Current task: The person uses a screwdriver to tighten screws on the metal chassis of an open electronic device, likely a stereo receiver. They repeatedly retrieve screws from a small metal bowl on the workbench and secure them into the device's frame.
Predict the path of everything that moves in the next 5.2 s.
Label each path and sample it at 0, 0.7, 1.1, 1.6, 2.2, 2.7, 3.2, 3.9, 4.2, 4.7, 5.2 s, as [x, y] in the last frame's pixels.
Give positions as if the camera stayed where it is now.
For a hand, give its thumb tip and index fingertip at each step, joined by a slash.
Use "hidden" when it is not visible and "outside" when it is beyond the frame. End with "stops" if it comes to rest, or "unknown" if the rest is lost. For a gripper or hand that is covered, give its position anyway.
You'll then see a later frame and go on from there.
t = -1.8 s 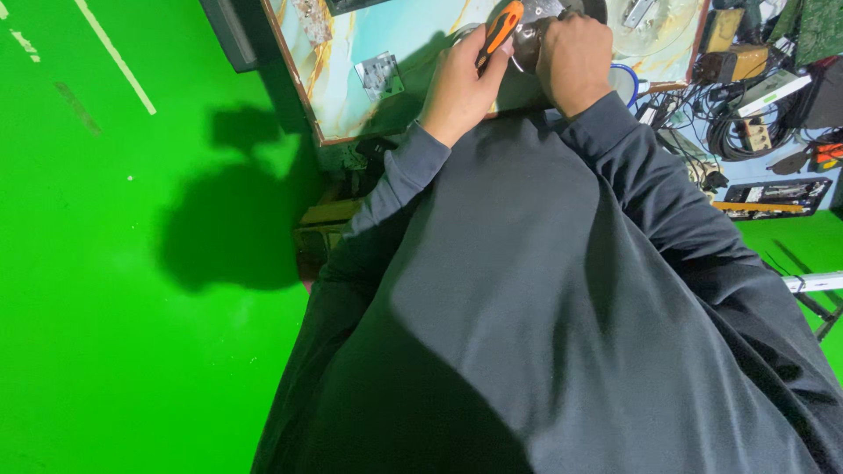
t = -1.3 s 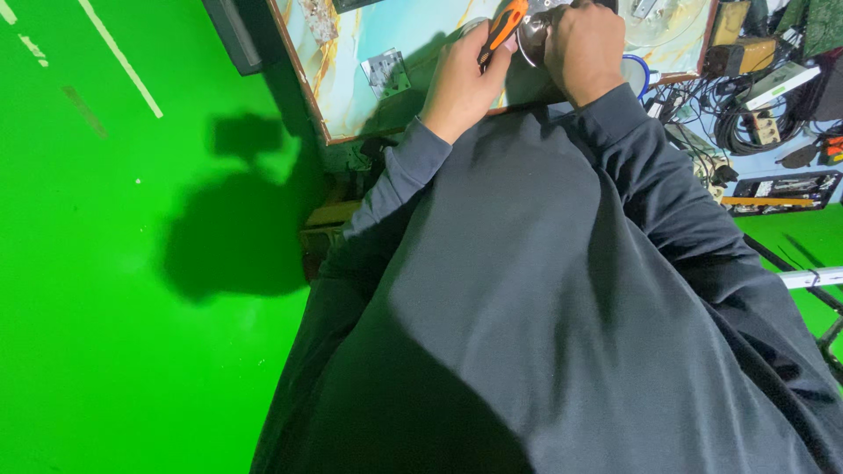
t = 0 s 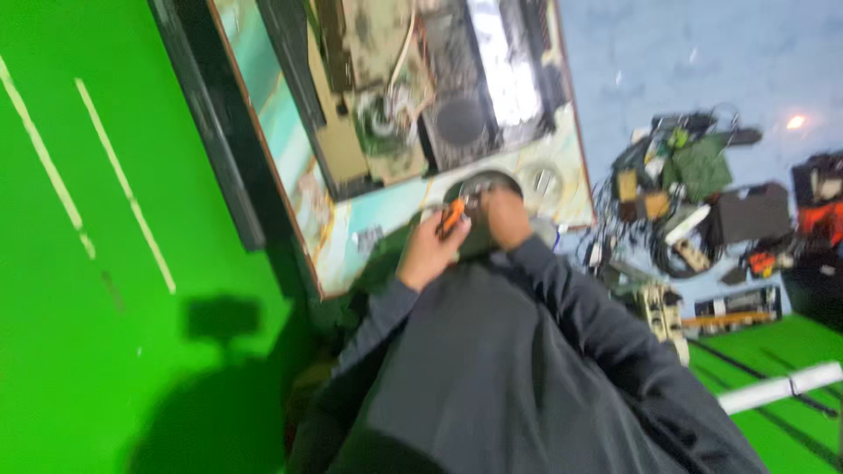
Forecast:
orange and black screwdriver: [452, 217] [541, 259] [724, 246] [780, 187] outside outside outside outside outside outside outside
left hand: [465, 224]/[460, 218] [539, 239]/[538, 241] [728, 223]/[718, 229] [786, 162]/[777, 169] outside outside outside outside outside outside outside
right hand: [483, 202]/[485, 201] [553, 237]/[549, 230] [760, 230]/[751, 219] [837, 205]/outside outside outside outside outside outside outside outside

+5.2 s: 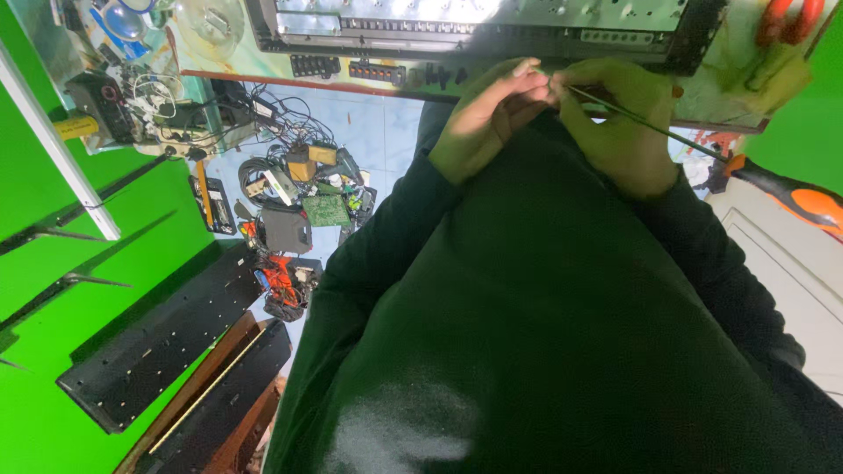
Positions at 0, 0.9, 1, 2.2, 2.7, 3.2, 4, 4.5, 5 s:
orange and black screwdriver: [748, 170] [787, 143] [783, 144] [621, 86] [579, 97] [561, 99] [568, 35] [506, 69] [509, 46]
small silver screw: [547, 76] [554, 53] [552, 51] [496, 3] outside outside hidden hidden hidden
left hand: [516, 76]/[539, 62] [530, 60]/[547, 46] [529, 56]/[549, 46] [474, 49]/[483, 4] [480, 45]/outside [480, 46]/[487, 6] [489, 64]/outside [496, 59]/[530, 8] [496, 84]/[490, 92]
right hand: [564, 96]/[565, 82] [581, 72]/[589, 66] [579, 75]/[586, 68] [510, 19]/[512, 3] [502, 17]/[507, 9] [501, 17]/[502, 2] [506, 37]/[517, 43] [488, 29]/outside [512, 88]/[490, 50]

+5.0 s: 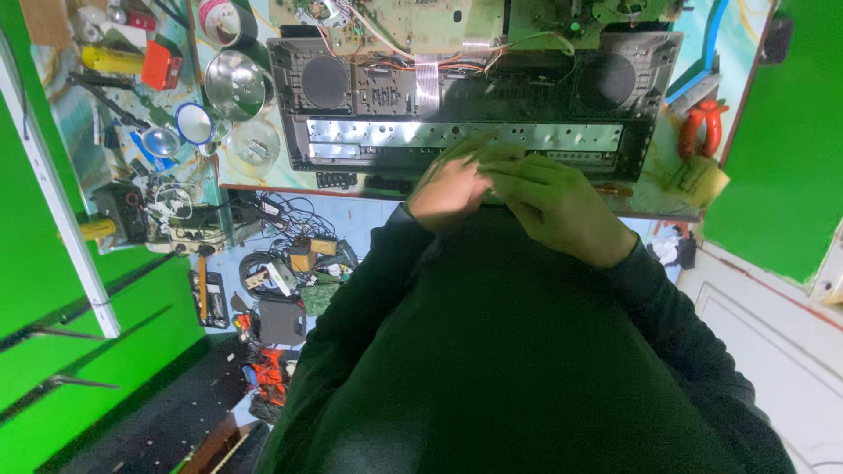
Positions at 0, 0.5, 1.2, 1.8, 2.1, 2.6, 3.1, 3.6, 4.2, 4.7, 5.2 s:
orange and black screwdriver: [496, 169] [499, 152] [493, 136] [494, 134] [492, 140] [488, 151] [484, 161] [488, 152] [491, 142] [476, 148] [483, 143]
left hand: [485, 190]/[480, 195] [492, 156]/[499, 142] [482, 151]/[486, 131] [490, 145]/[495, 125] [486, 155]/[495, 147] [477, 165]/[491, 142] [479, 171]/[492, 140] [487, 170]/[507, 153] [489, 153]/[491, 129] [475, 145]/[484, 126] [475, 153]/[482, 129]
right hand: [504, 201]/[486, 177] [510, 171]/[501, 145] [481, 150]/[480, 131] [480, 140]/[485, 120] [481, 150]/[472, 139] [488, 166]/[475, 139] [479, 166]/[476, 142] [487, 176]/[468, 155] [481, 150]/[489, 132] [473, 146]/[467, 130] [502, 172]/[501, 138]

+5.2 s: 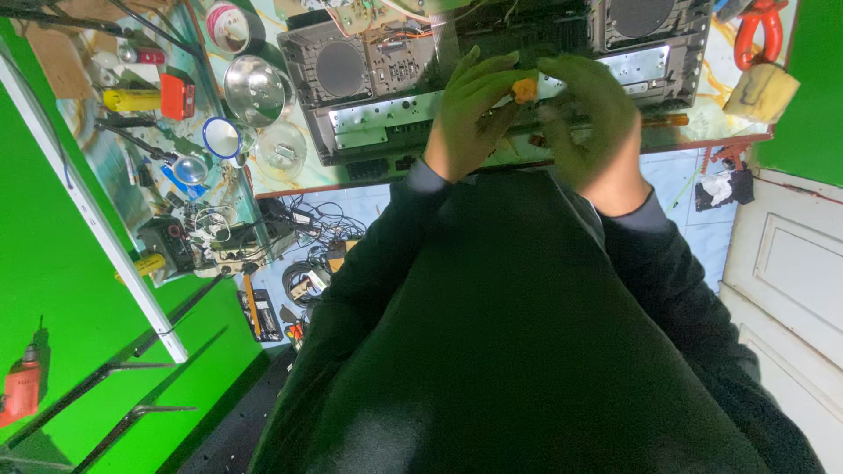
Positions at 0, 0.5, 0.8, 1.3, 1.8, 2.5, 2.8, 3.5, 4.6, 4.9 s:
orange and black screwdriver: [524, 90] [529, 123] [509, 177] [408, 331] [382, 430] [259, 377] [198, 343] [93, 226] [132, 56] [124, 63]
left hand: [517, 103]/[522, 74] [537, 140]/[525, 137] [522, 191]/[520, 179] [425, 334]/[426, 321] [391, 426]/[398, 421] [273, 378]/[260, 369] [203, 346]/[213, 329] [102, 230]/[115, 232] [132, 76]/[151, 84] [131, 81]/[142, 96]
right hand: [559, 109]/[554, 69] [578, 133]/[578, 143] [558, 153]/[557, 167] [439, 296]/[447, 299] [385, 406]/[392, 403] [249, 374]/[220, 377] [198, 318]/[182, 316] [128, 240]/[126, 230] [192, 158]/[200, 158] [183, 163]/[190, 162]

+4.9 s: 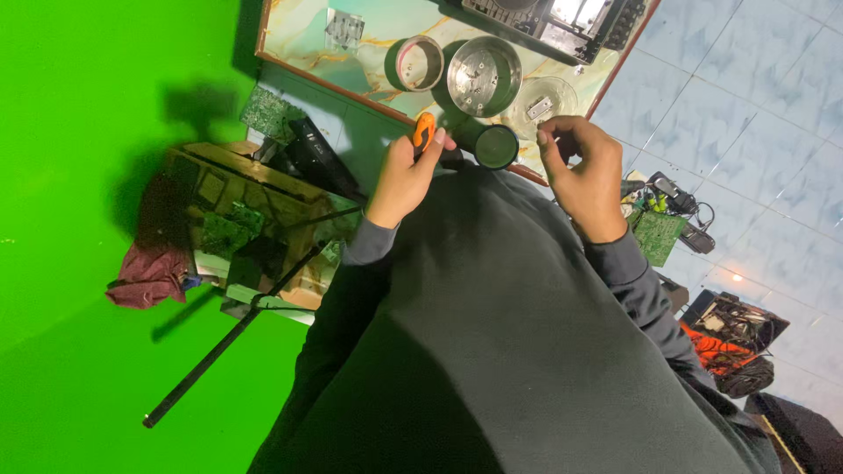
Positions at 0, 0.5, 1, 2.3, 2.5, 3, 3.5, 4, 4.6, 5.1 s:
orange and black screwdriver: [421, 133] [423, 94] [419, 56] [426, 39] [425, 44] [437, 83] [492, 128] [678, 236] [810, 297] outside
left hand: [441, 134]/[447, 149] [433, 95]/[440, 95] [418, 66]/[434, 68] [441, 45]/[434, 54] [439, 50]/[431, 62] [439, 51]/[448, 69] [504, 99]/[502, 114] [683, 204]/[665, 205] [829, 236]/[806, 230] outside
right hand: [544, 136]/[546, 130] [513, 103]/[514, 94] [474, 89]/[479, 74] [477, 90]/[483, 80] [475, 92]/[483, 90] [465, 88]/[478, 70] [514, 118]/[517, 107] [682, 244]/[706, 220] [779, 275]/[801, 268] outside

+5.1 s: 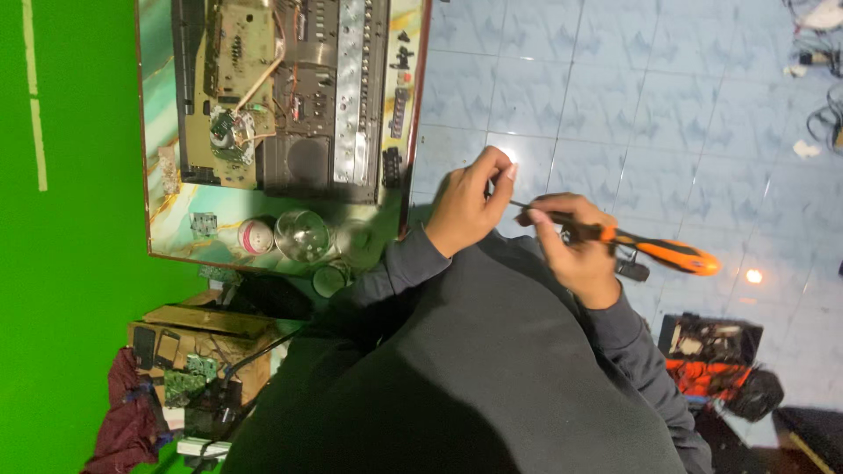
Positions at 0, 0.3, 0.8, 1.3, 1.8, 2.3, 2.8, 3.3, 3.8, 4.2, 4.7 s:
orange and black screwdriver: [624, 238] [673, 183] outside outside outside outside outside outside outside outside outside
left hand: [511, 174]/[503, 174] [515, 103]/[508, 107] [494, 1]/[503, 4] outside outside outside outside outside outside outside outside
right hand: [534, 217]/[537, 211] [522, 149]/[525, 139] [575, 11]/[563, 3] outside outside outside outside outside outside outside outside

